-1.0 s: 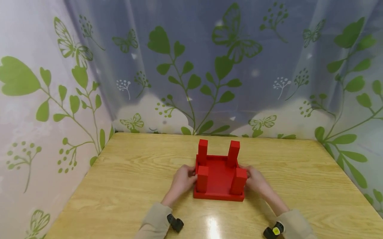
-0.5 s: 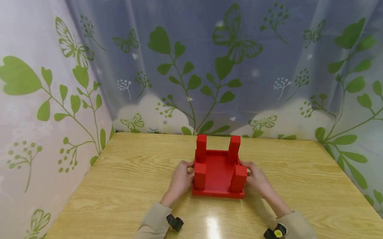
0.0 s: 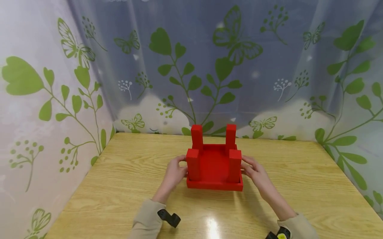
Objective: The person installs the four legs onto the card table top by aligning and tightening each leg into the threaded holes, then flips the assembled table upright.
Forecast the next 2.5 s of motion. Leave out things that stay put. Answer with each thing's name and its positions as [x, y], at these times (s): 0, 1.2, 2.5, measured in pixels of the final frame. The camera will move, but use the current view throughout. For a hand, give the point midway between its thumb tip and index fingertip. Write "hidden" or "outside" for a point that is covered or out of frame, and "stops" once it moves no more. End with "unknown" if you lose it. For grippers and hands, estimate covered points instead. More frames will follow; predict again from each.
small red table: [214, 163] [222, 150] [218, 167]

